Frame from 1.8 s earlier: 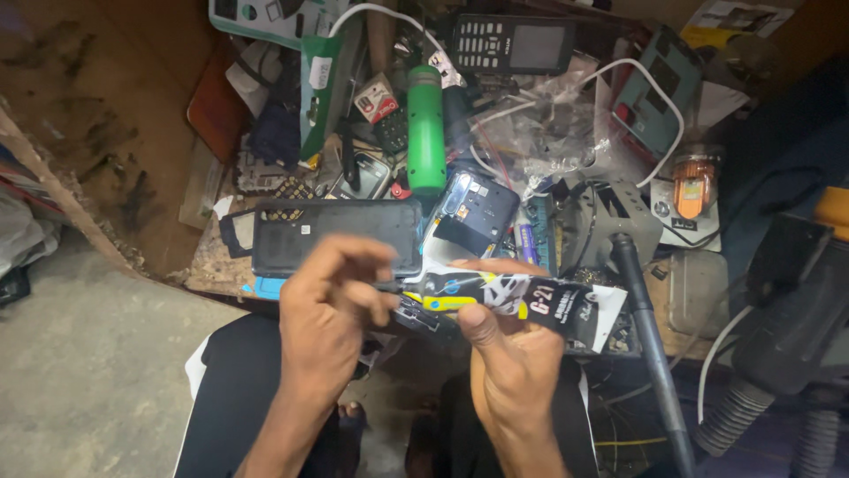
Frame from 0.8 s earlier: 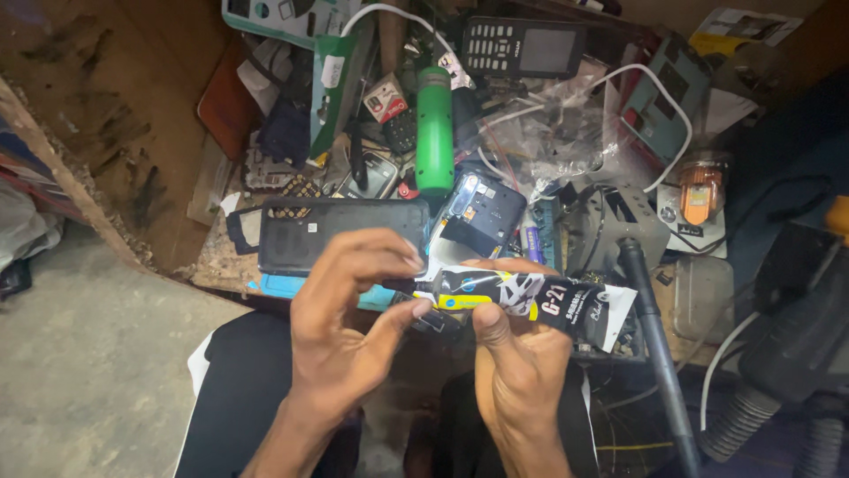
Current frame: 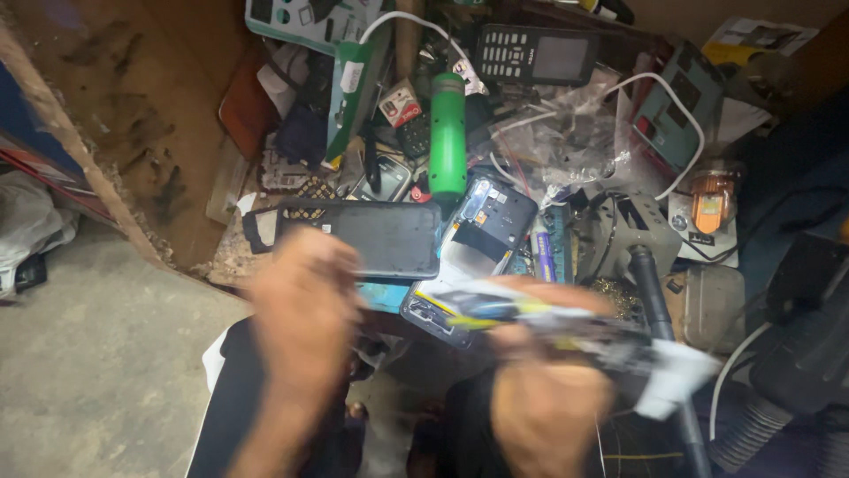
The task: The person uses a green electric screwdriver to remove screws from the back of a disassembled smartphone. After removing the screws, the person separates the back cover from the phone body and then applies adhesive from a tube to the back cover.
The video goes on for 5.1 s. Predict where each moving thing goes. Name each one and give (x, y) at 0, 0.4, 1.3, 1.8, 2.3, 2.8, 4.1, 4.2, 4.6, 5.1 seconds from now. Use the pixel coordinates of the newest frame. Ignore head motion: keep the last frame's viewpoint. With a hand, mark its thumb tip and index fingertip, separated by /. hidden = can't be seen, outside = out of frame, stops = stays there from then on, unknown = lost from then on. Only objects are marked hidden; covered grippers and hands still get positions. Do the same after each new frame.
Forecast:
black and yellow G-21 adhesive tube: (573, 332) (552, 309) (517, 307) (522, 309) (523, 311) (529, 309) stops
left hand: (333, 226)/(356, 259) (351, 246)/(384, 261) (376, 278)/(390, 269) (376, 280)/(391, 269) (376, 282)/(390, 271) (384, 294)/(376, 270) (271, 240)/(249, 237) (282, 245)/(264, 228) (271, 231)/(260, 239) (258, 233)/(245, 234)
right hand: (498, 325)/(537, 290) (512, 325)/(524, 280) (522, 316)/(508, 281) (523, 313)/(514, 285) (517, 310)/(504, 288) (517, 306)/(493, 294) (506, 312)/(497, 287) (506, 310)/(500, 283) (502, 309)/(516, 270) (503, 310)/(511, 273)

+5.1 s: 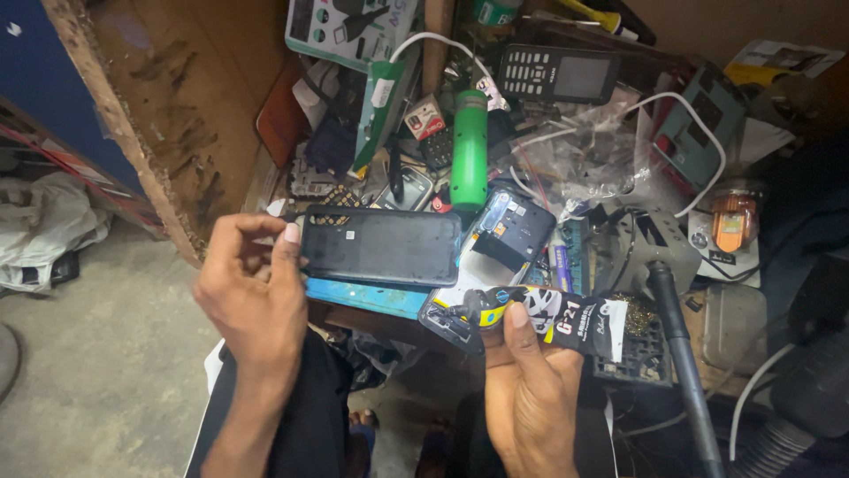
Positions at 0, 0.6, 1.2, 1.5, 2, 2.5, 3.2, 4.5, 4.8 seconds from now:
black and yellow G-21 adhesive tube: (545, 315) (540, 320) (538, 320) (542, 320) (547, 320) (545, 317) (543, 319) (514, 314) (511, 315)
dark smartphone back cover: (381, 246) (381, 246) (381, 246) (381, 246) (381, 246) (376, 245) (383, 240) (434, 267) (411, 265)
left hand: (291, 229)/(279, 229) (267, 255)/(256, 249) (267, 262)/(249, 240) (329, 269)/(311, 258) (322, 253)/(307, 238) (366, 284)/(327, 238) (373, 277)/(358, 191) (338, 280)/(397, 238) (319, 260)/(366, 231)
right hand: (517, 312)/(526, 278) (510, 316)/(518, 280) (513, 319)/(516, 288) (515, 319)/(518, 288) (517, 315)/(526, 282) (514, 315)/(526, 280) (512, 315)/(521, 284) (480, 319)/(477, 271) (478, 315)/(481, 283)

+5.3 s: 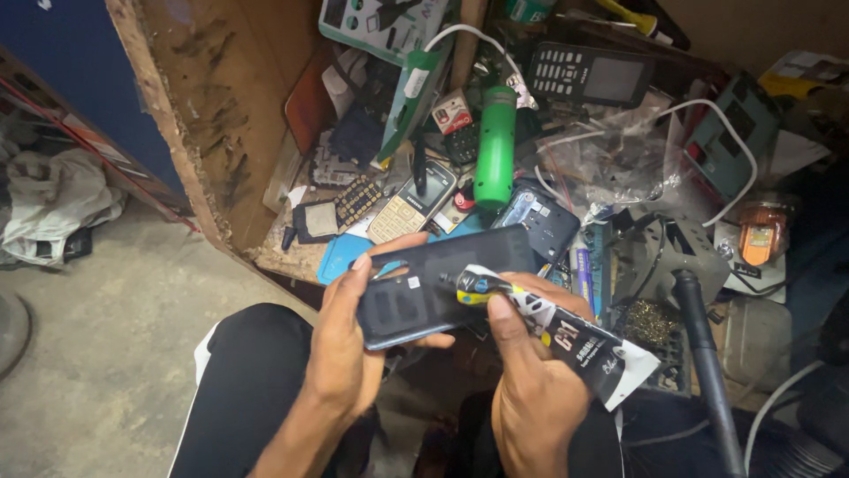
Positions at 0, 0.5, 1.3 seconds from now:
black and yellow G-21 adhesive tube: (552, 327) (557, 314) (575, 304)
left hand: (361, 255)/(423, 239) (368, 259)/(431, 261) (373, 252)/(443, 255)
right hand: (497, 307)/(517, 294) (507, 280)/(528, 278) (521, 277)/(547, 268)

